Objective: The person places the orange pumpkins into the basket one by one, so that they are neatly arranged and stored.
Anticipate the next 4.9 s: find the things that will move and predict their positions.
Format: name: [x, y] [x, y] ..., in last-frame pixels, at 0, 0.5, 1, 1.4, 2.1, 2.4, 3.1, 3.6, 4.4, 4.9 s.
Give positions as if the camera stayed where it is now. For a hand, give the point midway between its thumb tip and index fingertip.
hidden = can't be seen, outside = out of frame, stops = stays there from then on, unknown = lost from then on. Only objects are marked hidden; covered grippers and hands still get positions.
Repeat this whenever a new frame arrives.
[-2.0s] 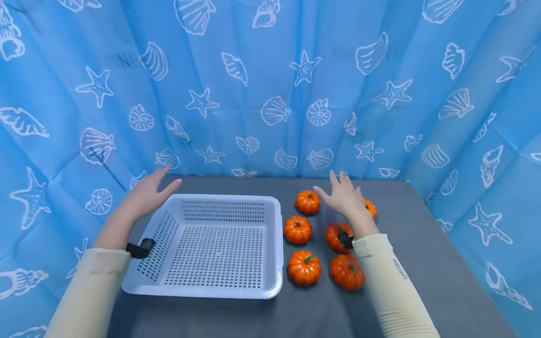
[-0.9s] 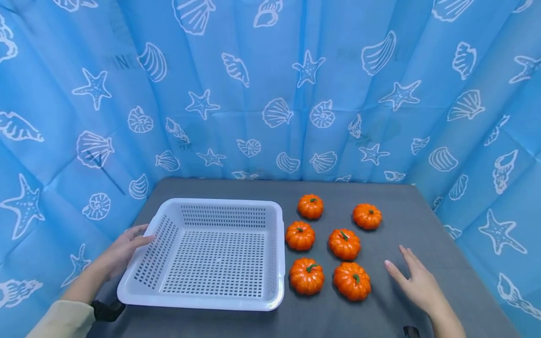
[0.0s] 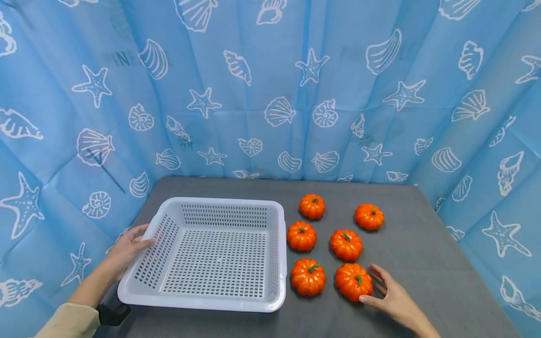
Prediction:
small orange pumpkin: [353, 282] [354, 282] [356, 280] [364, 259] [323, 194] [294, 182] [225, 177] [201, 198] [184, 227] [184, 234]
right hand: [370, 280] [363, 279] [364, 277] [371, 255] [331, 193] [301, 180] [232, 176] [207, 197] [189, 227] [190, 234]

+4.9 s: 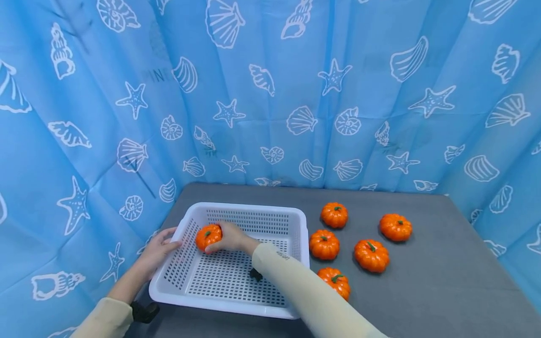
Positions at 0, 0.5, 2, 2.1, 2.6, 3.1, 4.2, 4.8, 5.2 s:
small orange pumpkin: [371, 255] [371, 255] [371, 255] [371, 255] [371, 255] [371, 255] [369, 251] [374, 226] [367, 193]
right hand: [214, 238] [215, 240] [258, 185] [277, 178] [385, 193] [414, 241] [377, 251] [381, 224] [375, 191]

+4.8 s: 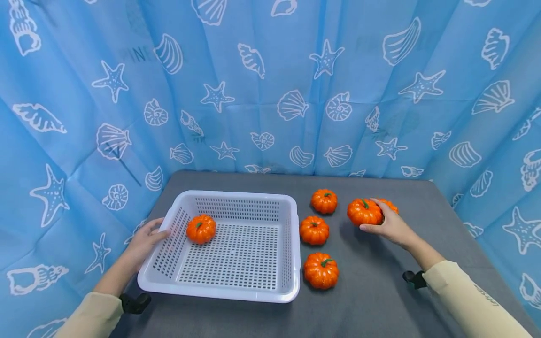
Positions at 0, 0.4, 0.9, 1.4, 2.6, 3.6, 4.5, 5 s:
small orange pumpkin: [364, 213] [358, 180] [314, 166] [258, 174] [225, 207] [227, 231] stops
right hand: [370, 210] [364, 178] [318, 165] [262, 173] [229, 207] [232, 232] [235, 235] [236, 231]

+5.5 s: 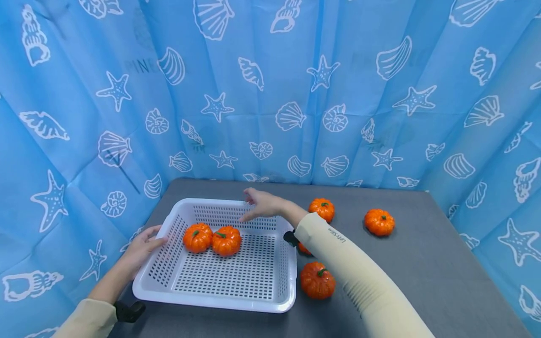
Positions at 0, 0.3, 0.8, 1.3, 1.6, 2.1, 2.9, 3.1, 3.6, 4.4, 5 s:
small orange pumpkin: [380, 223] [380, 223] [380, 223] [380, 223] [380, 223] [379, 222] [362, 204] [350, 192] [301, 182] [251, 219] [254, 238]
right hand: [247, 206] [284, 188] [364, 186] [418, 212] [409, 224] [387, 223] [367, 203] [355, 192] [305, 182] [256, 220] [258, 239]

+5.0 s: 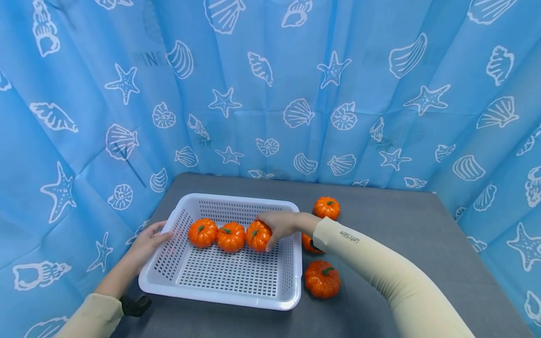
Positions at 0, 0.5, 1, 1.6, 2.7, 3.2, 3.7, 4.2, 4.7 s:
right hand: [264, 237] [264, 239] [265, 240] [268, 243] [309, 195] [354, 212] [357, 250] [344, 272] [331, 274]

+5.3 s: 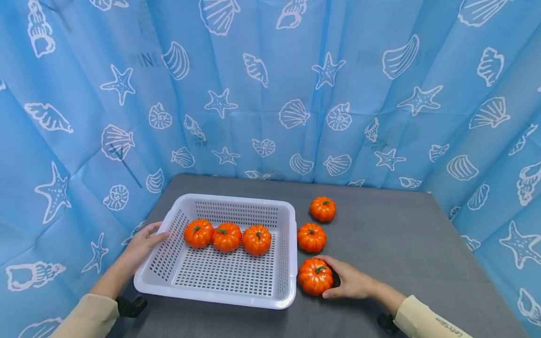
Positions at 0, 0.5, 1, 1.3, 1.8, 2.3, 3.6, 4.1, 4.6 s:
small orange pumpkin: [315, 277] [327, 252] [326, 209] [301, 192] [248, 187] [200, 219] [184, 270] stops
right hand: [323, 273] [333, 250] [332, 208] [308, 192] [253, 187] [206, 218] [189, 269] [190, 269] [190, 264]

